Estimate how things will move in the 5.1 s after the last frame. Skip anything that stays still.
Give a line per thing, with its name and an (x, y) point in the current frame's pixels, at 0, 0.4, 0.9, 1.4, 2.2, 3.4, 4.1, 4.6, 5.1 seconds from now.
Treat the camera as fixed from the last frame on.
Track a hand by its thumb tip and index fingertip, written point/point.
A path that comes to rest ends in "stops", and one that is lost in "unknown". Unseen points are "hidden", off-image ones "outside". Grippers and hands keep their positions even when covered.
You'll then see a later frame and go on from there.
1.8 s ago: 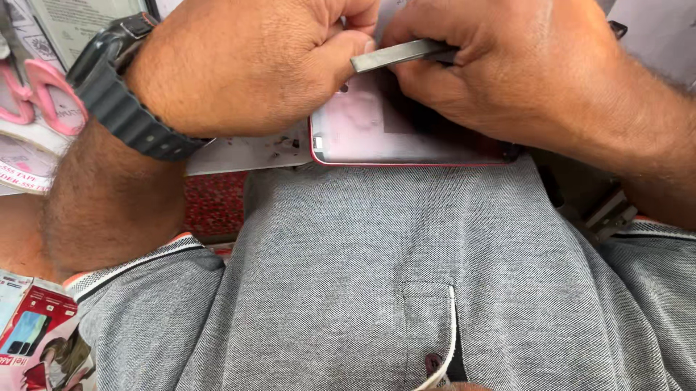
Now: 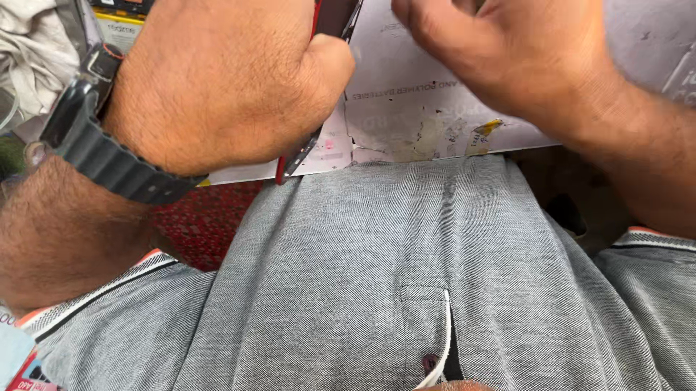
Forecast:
red phone back cover: (326, 38) (320, 54) (330, 48) (336, 47) (335, 44) (348, 42) (358, 21) (301, 45) (300, 35)
left hand: (309, 44)/(306, 25) (299, 44)/(300, 21) (316, 56)/(312, 26) (318, 57)/(318, 15) (322, 55)/outside (329, 60)/(335, 9) (320, 44)/outside (324, 140)/(343, 134) unknown

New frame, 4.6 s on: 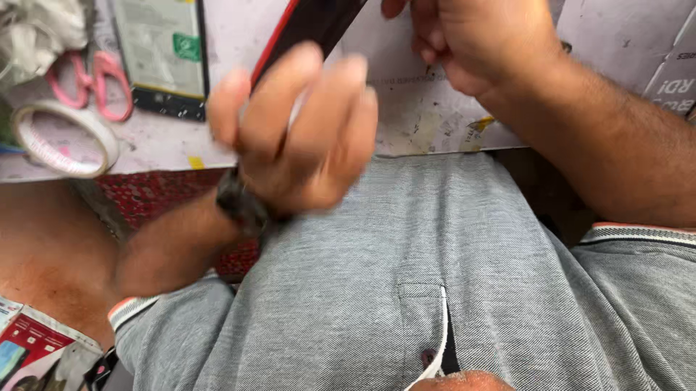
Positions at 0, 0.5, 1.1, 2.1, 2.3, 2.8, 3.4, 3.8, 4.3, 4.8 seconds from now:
red phone back cover: (310, 24) (312, 12) outside (326, 3) (324, 11) (334, 23) (341, 26) stops
metal tweezers: hidden hidden hidden (522, 43) (518, 41) (509, 55) (500, 67) (499, 63) (500, 65) (496, 61)
right hand: outside outside outside/(430, 15) (473, 55)/(496, 24) (465, 46)/(487, 10) (456, 55)/(479, 22) (440, 59)/(456, 35) (437, 54)/(463, 25) (436, 54)/(459, 31) (431, 49)/(476, 25)

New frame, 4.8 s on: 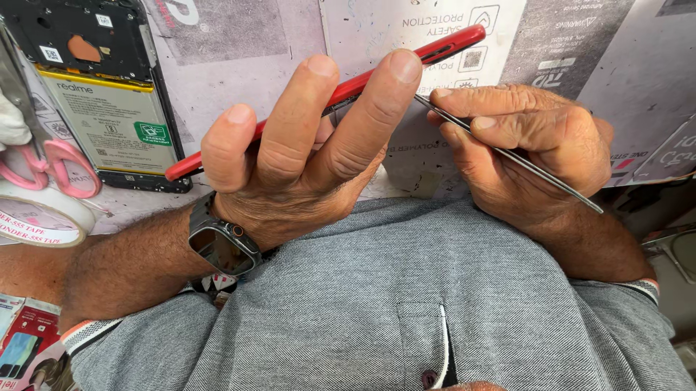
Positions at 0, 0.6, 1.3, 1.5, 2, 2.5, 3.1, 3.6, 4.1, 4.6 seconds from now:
metal tweezers: (508, 153) (508, 150) (506, 150) (506, 148) (507, 144) (501, 145) (503, 147) (499, 148) (477, 166) (463, 173)
left hand: (316, 121)/(347, 80) (309, 126)/(340, 84) (301, 119)/(340, 82) (309, 124)/(338, 84) (318, 117)/(337, 82) (320, 118)/(336, 82) (309, 122)/(337, 83) (314, 121)/(336, 85) (321, 118)/(343, 78) (322, 117)/(346, 74)
right hand: (436, 120)/(488, 116) (440, 122)/(477, 112) (435, 118)/(483, 117) (438, 117)/(480, 115) (437, 115)/(493, 108) (439, 109)/(490, 111) (432, 117)/(482, 112) (431, 114)/(487, 116) (424, 124)/(459, 128) (423, 146)/(460, 145)

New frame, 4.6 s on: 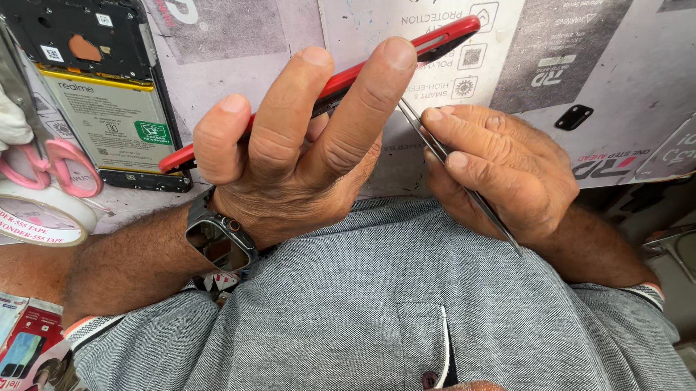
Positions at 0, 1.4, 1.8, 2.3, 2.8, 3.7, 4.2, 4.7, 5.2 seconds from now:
left hand: (320, 118)/(343, 75) (322, 116)/(338, 75) (323, 116)/(342, 69) (322, 120)/(339, 74) (327, 121)/(340, 76) (332, 124)/(342, 72) stops
right hand: (421, 146)/(456, 147) (417, 139)/(449, 140) (420, 139)/(453, 146) (426, 129)/(467, 138) (424, 125)/(459, 138) (425, 124)/(464, 139) (424, 130)/(462, 142) stops

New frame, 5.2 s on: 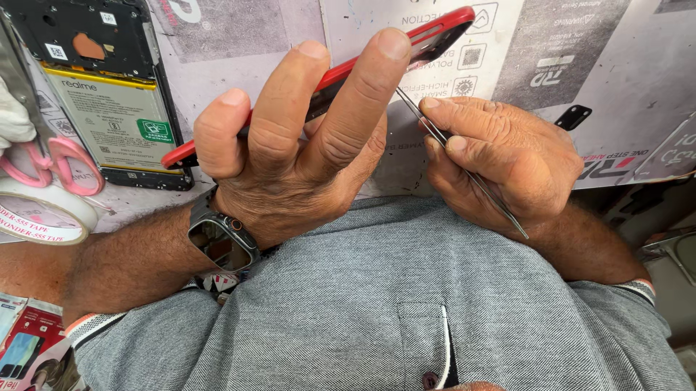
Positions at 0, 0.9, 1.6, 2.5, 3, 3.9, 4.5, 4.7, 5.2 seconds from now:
red phone back cover: (324, 88) (324, 71) (324, 70) (343, 78) (344, 75) (347, 102) (344, 93) (344, 86) (349, 103)
metal tweezers: (462, 162) (546, 110) (471, 165) (449, 164) (447, 164) (456, 174) (447, 169) (447, 167) (458, 175)
left hand: (333, 123)/(342, 73) (325, 111)/(341, 82) (318, 107)/(333, 81) (308, 107)/(326, 71) (305, 103)/(325, 71) (325, 116)/(343, 75) (309, 110)/(325, 85) (313, 111)/(327, 87) (333, 115)/(352, 74)
right hand: (419, 128)/(461, 141) (484, 147)/(533, 87) (444, 157)/(469, 137) (421, 141)/(443, 142) (417, 146)/(435, 140) (414, 138)/(438, 137) (412, 138)/(435, 139) (413, 134)/(430, 138) (410, 132)/(440, 139)

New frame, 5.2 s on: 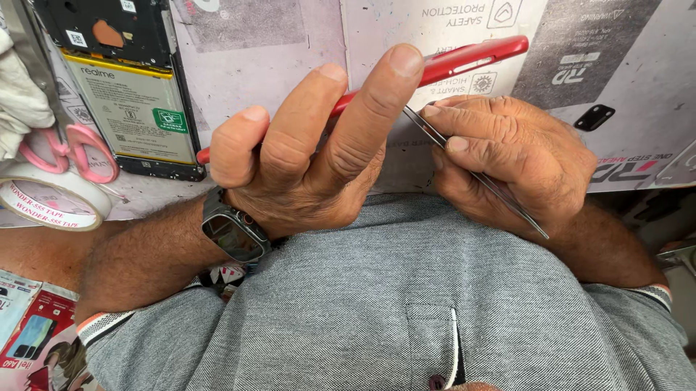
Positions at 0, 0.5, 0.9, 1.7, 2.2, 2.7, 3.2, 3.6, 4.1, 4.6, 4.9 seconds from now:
red phone back cover: (364, 96) (362, 91) (362, 88) (356, 60) (357, 69) (358, 76) (359, 67) (358, 62) (357, 65) stops
metal tweezers: (475, 172) (468, 169) (477, 165) (501, 158) (467, 165) (487, 154) (510, 128) (525, 113) (537, 97) stops
left hand: (348, 108)/(369, 66) (337, 106)/(355, 64) (342, 103)/(363, 56) (328, 93)/(347, 43) (325, 94)/(353, 31) (330, 102)/(360, 41) (318, 89)/(341, 61) (321, 100)/(343, 32) (328, 98)/(341, 35) (331, 100)/(344, 44) (326, 96)/(345, 75)
right hand: (426, 126)/(458, 133) (428, 134)/(448, 131) (430, 128)/(459, 131) (465, 142)/(522, 134) (433, 130)/(459, 137) (447, 129)/(478, 124) (458, 101)/(507, 113) (459, 94)/(506, 98) (467, 89)/(493, 87) (473, 91)/(491, 89) (470, 94)/(492, 91)

